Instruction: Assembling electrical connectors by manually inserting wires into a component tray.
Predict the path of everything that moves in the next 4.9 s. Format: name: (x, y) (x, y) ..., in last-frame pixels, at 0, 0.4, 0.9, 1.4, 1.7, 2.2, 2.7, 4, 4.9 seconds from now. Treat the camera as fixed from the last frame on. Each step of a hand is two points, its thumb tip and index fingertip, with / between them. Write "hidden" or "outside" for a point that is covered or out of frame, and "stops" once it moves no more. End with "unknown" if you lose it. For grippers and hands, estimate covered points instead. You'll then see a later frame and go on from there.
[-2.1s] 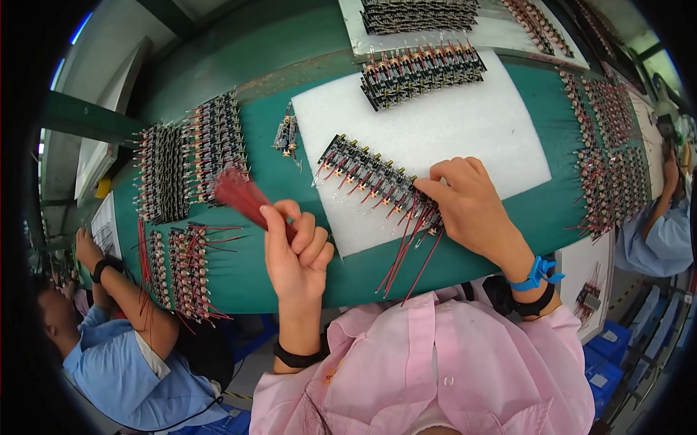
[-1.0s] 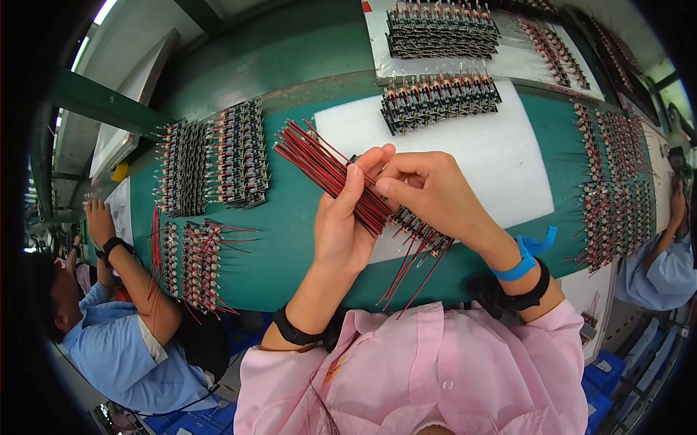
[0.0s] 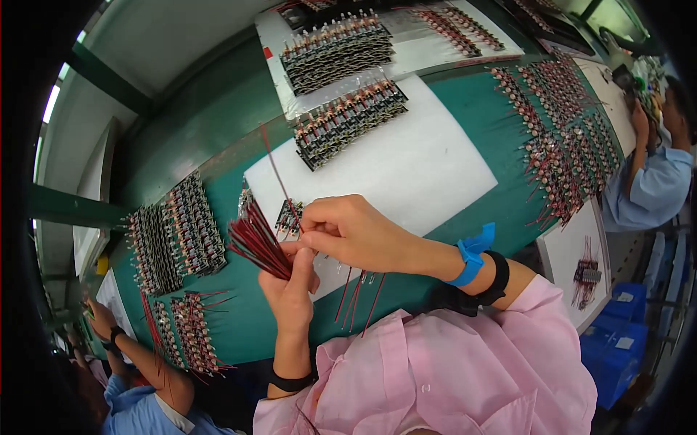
bundle of red wires: (265, 245) (268, 261) (242, 310) (261, 312) (261, 313) (263, 312) (266, 312) (257, 251) (267, 241)
single red wire: (279, 179) (289, 183) (367, 157) (367, 166) (368, 166) (377, 166) (390, 180) (336, 283) (336, 283)
left hand: (305, 247)/(310, 248) (300, 257)/(302, 256) (265, 285)/(282, 300) (280, 288)/(287, 304) (281, 291)/(286, 305) (283, 288)/(286, 303) (286, 287)/(289, 302) (263, 233)/(285, 214) (304, 243)/(310, 245)
right hand: (312, 238)/(319, 236) (314, 251)/(320, 248) (364, 210)/(369, 209) (362, 216)/(366, 214) (362, 217)/(366, 214) (365, 215)/(370, 213) (368, 218)/(368, 215) (297, 236)/(309, 237) (310, 234)/(316, 232)

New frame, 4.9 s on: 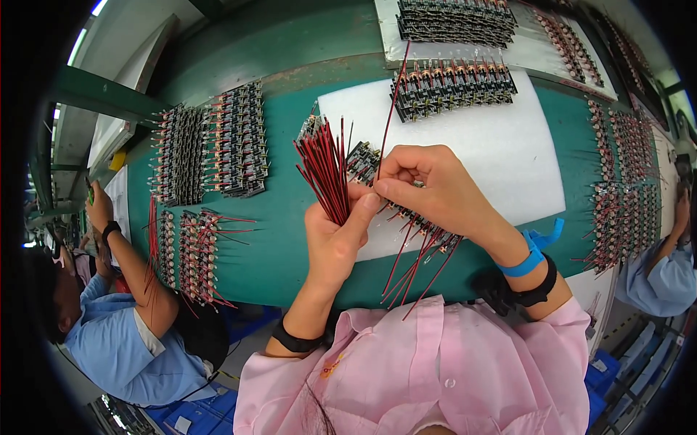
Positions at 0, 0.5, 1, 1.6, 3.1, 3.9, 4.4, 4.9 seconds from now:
bundle of red wires: (329, 179) (322, 191) (321, 227) (317, 241) (291, 199) (308, 187) (333, 191) (348, 190)
single red wire: (392, 111) (403, 127) (449, 132) (452, 135) (381, 255) stops
single red wire: hidden hidden hidden hidden hidden (321, 159) (360, 115) (380, 128)
left hand: (372, 196)/(376, 200) (364, 204)/(367, 206) (349, 224)/(354, 224) (349, 230)/(352, 228) (300, 199)/(326, 208) (324, 175)/(360, 158) (365, 207)/(370, 207) (367, 209)/(369, 210)
right hand: (384, 188)/(389, 188) (393, 196)/(402, 198) (431, 178)/(440, 179) (429, 179)/(437, 182) (439, 184)/(429, 176) (370, 207)/(379, 210) (374, 187)/(377, 186) (377, 204)/(385, 207)

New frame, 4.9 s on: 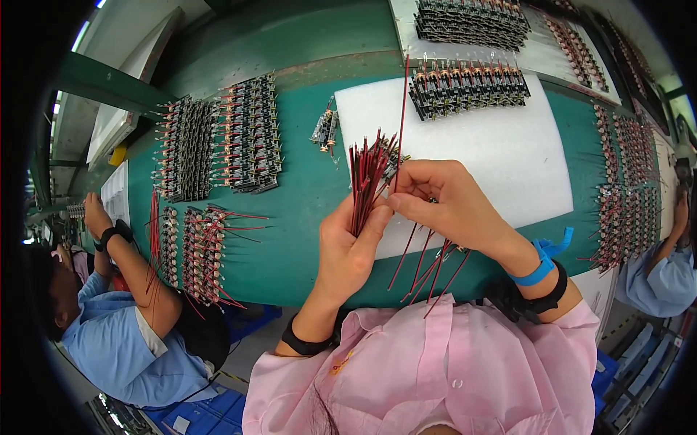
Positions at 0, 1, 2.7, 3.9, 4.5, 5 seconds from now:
bundle of red wires: (367, 187) (329, 210) hidden (337, 214) (335, 218) (333, 221)
single red wire: (402, 125) (448, 115) (459, 127) (455, 142) (449, 139) (451, 134)
left hand: (387, 207)/(387, 207) (353, 211)/(356, 211) unknown
right hand: (398, 201)/(406, 204) (429, 166)/(434, 167) (435, 168)/(438, 167) stops

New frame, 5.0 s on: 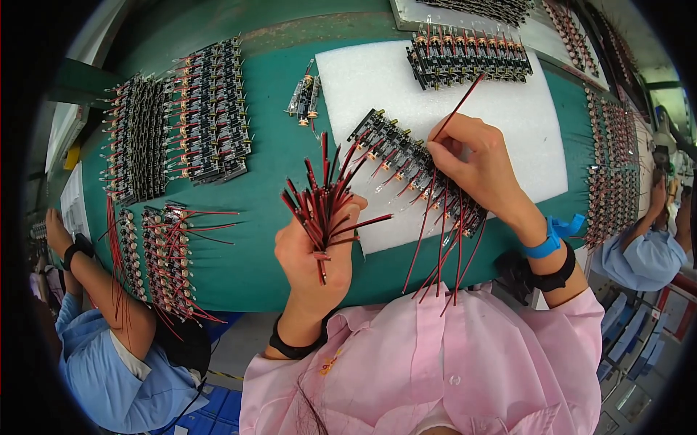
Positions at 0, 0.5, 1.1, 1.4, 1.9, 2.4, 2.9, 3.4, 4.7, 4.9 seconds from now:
bundle of red wires: (323, 213) (259, 191) (280, 170) (290, 174) (276, 145) (310, 169) (299, 173) (293, 161) (261, 250) (289, 219)
single red wire: (457, 108) (438, 157) (396, 251) stops
single red wire: hidden hidden hidden hidden (391, 59) (357, 84) (338, 146) (333, 146) (319, 122) (341, 82)
left hand: (350, 206)/(350, 204) (315, 193)/(326, 193) (290, 154)/(335, 136) (306, 149)/(353, 121) (308, 160)/(337, 164) (354, 181)/(361, 185) (348, 192)/(352, 196) (333, 191)/(343, 202) (325, 253)/(333, 261) (351, 221)/(356, 214)
right hand: (435, 148)/(437, 144) (439, 154)/(437, 148) (378, 185)/(382, 186) (366, 182)/(374, 183) (381, 157)/(388, 164) (378, 171)/(384, 170) (373, 180)/(382, 183) (354, 185)/(371, 205) (357, 240)/(364, 250) (366, 192)/(363, 199)

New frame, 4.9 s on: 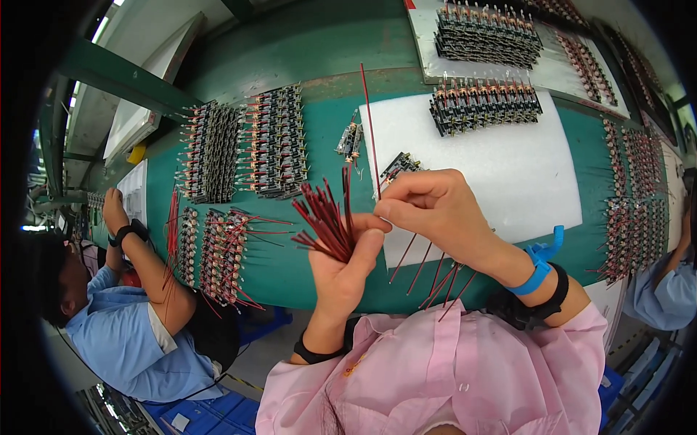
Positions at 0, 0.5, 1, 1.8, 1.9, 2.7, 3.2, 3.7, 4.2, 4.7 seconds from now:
bundle of red wires: (330, 226) (310, 221) (318, 222) (352, 225) (354, 224) (324, 240) (337, 260) (336, 258) (334, 262) (334, 265)
single red wire: (370, 133) (341, 153) (375, 152) (404, 148) (401, 148) (457, 112) (462, 117) (460, 120) (468, 143) (473, 160)
left hand: (375, 232)/(380, 229) (357, 218)/(360, 215) (360, 224)/(359, 220) (385, 236)/(386, 237) (387, 238)/(387, 240) (352, 232)/(346, 252) (353, 240)/(344, 256) stops
right hand: (386, 211)/(383, 216) (386, 227)/(390, 228) (381, 238)/(386, 244) (398, 229)/(403, 231) (399, 233)/(404, 235) (438, 166)/(444, 169) (442, 170)/(454, 174) (443, 173)/(451, 174) stops

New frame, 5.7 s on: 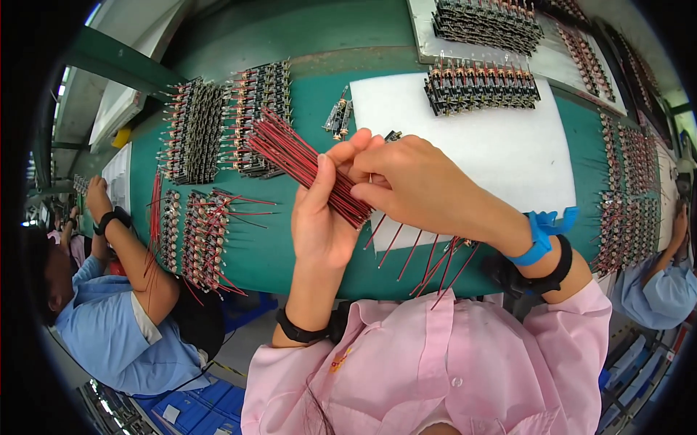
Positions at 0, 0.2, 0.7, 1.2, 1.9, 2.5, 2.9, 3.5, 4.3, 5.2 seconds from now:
bundle of red wires: (308, 169) (306, 174) (310, 173) (243, 186) (326, 176) (191, 189) (207, 274) (259, 274) (320, 205) (341, 199)
single red wire: hidden (314, 144) (319, 136) (328, 97) (390, 80) (450, 92) (441, 106) (442, 97) (413, 133) (407, 106)
left hand: (313, 157)/(346, 143) (316, 157)/(350, 141) (315, 154)/(341, 149) (274, 189)/(288, 192) (300, 176)/(314, 155) (245, 163)/(244, 153) (228, 228)/(248, 229) (296, 230)/(300, 255) (343, 194)/(348, 202) (363, 194)/(363, 197)
right hand: (369, 183)/(373, 179) (374, 179)/(379, 179) (363, 172)/(370, 182) (385, 154)/(390, 163) (450, 164)/(453, 173) (487, 183)/(487, 192) (464, 187)/(468, 193) (460, 176)/(463, 180) (399, 167)/(402, 168) (384, 183)/(391, 185)

